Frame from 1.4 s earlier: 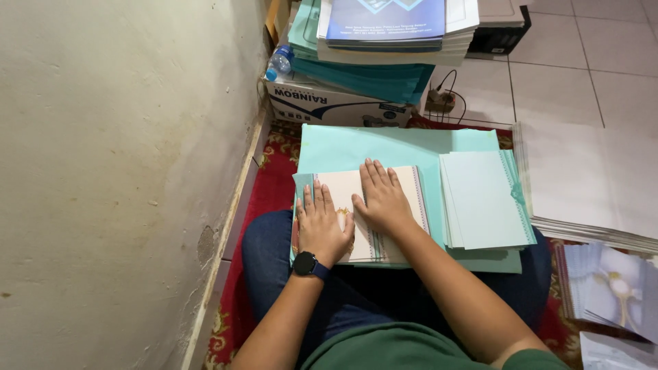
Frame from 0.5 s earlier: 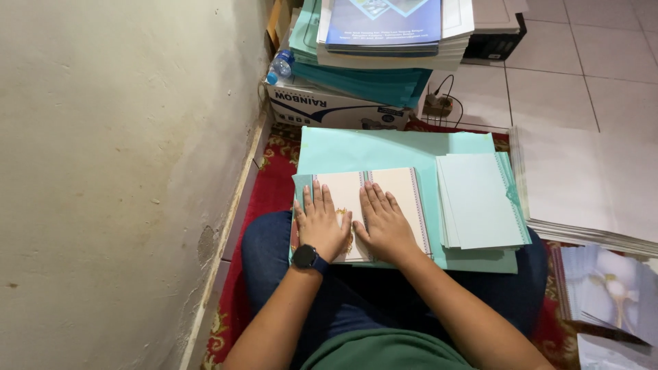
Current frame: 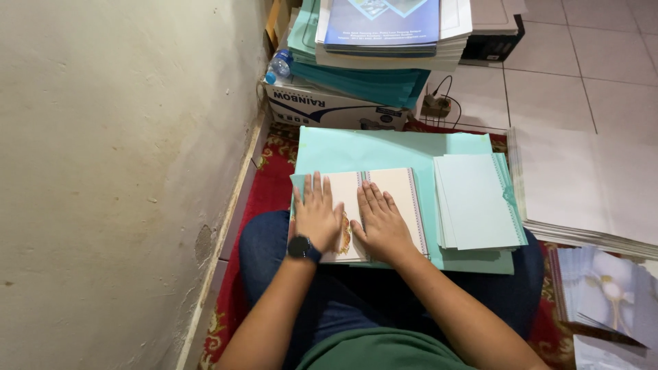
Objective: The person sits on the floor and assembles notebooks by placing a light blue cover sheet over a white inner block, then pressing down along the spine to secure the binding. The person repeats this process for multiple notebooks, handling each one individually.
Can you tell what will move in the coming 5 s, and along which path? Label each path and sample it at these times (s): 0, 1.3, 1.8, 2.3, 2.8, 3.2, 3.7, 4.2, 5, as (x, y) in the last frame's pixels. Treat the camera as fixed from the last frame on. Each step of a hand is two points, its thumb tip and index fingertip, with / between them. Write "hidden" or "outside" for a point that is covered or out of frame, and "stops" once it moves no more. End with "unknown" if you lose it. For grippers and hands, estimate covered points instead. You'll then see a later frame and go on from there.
left hand: (342, 203)/(327, 180) (348, 224)/(332, 195) (347, 223)/(331, 195) (347, 223)/(331, 195) (347, 223)/(332, 196) (347, 224)/(332, 196) (350, 218)/(331, 192) (344, 188)/(325, 167) (344, 196)/(329, 178)
right hand: (350, 223)/(358, 192) (350, 230)/(359, 197) (352, 229)/(360, 197) (349, 212)/(358, 181) (351, 223)/(359, 191) (349, 207)/(358, 178) (353, 238)/(360, 204) (353, 236)/(361, 203) (350, 265)/(346, 222)

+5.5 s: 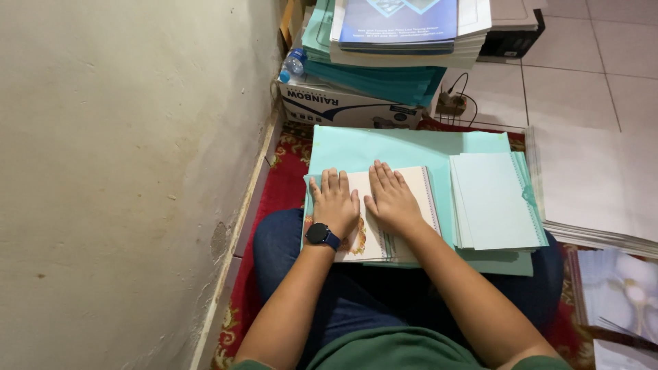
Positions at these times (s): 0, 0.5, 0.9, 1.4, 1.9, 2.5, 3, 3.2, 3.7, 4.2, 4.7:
left hand: (356, 193)/(343, 175) (362, 205)/(347, 183) (363, 208)/(348, 184) (370, 225)/(359, 199) (362, 204)/(350, 180) (361, 216)/(350, 190) stops
right hand: (365, 197)/(370, 172) (375, 225)/(376, 196) (376, 227)/(378, 196) (377, 226)/(378, 195) (376, 226)/(378, 195) (369, 216)/(374, 186) (368, 221)/(374, 191) (368, 226)/(375, 194) (367, 220)/(374, 189) (363, 210)/(371, 181) (371, 238)/(378, 206)

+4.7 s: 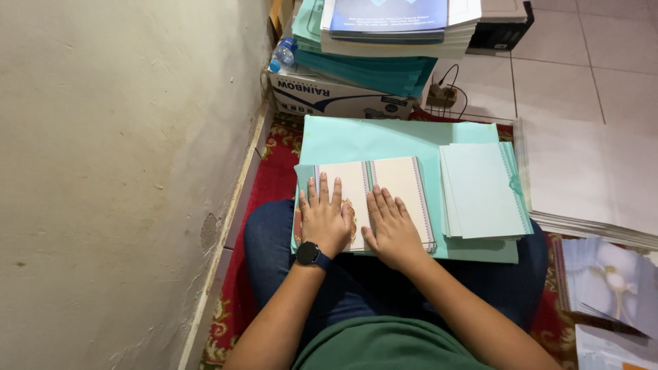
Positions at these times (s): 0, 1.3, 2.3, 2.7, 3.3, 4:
cream card with teal stripes and gold ornament: (362, 206) (362, 206) (362, 206) (362, 206) (412, 196) (370, 204)
left hand: (347, 205)/(338, 180) (354, 209)/(342, 182) (352, 209)/(341, 180) (351, 209)/(339, 180) (360, 202)/(366, 204) (333, 198)/(323, 204)
right hand: (361, 227)/(368, 196) (367, 217)/(366, 192) (485, 198)/(528, 188) (485, 203)/(528, 193) (395, 216)/(391, 206) (382, 219)/(383, 203)

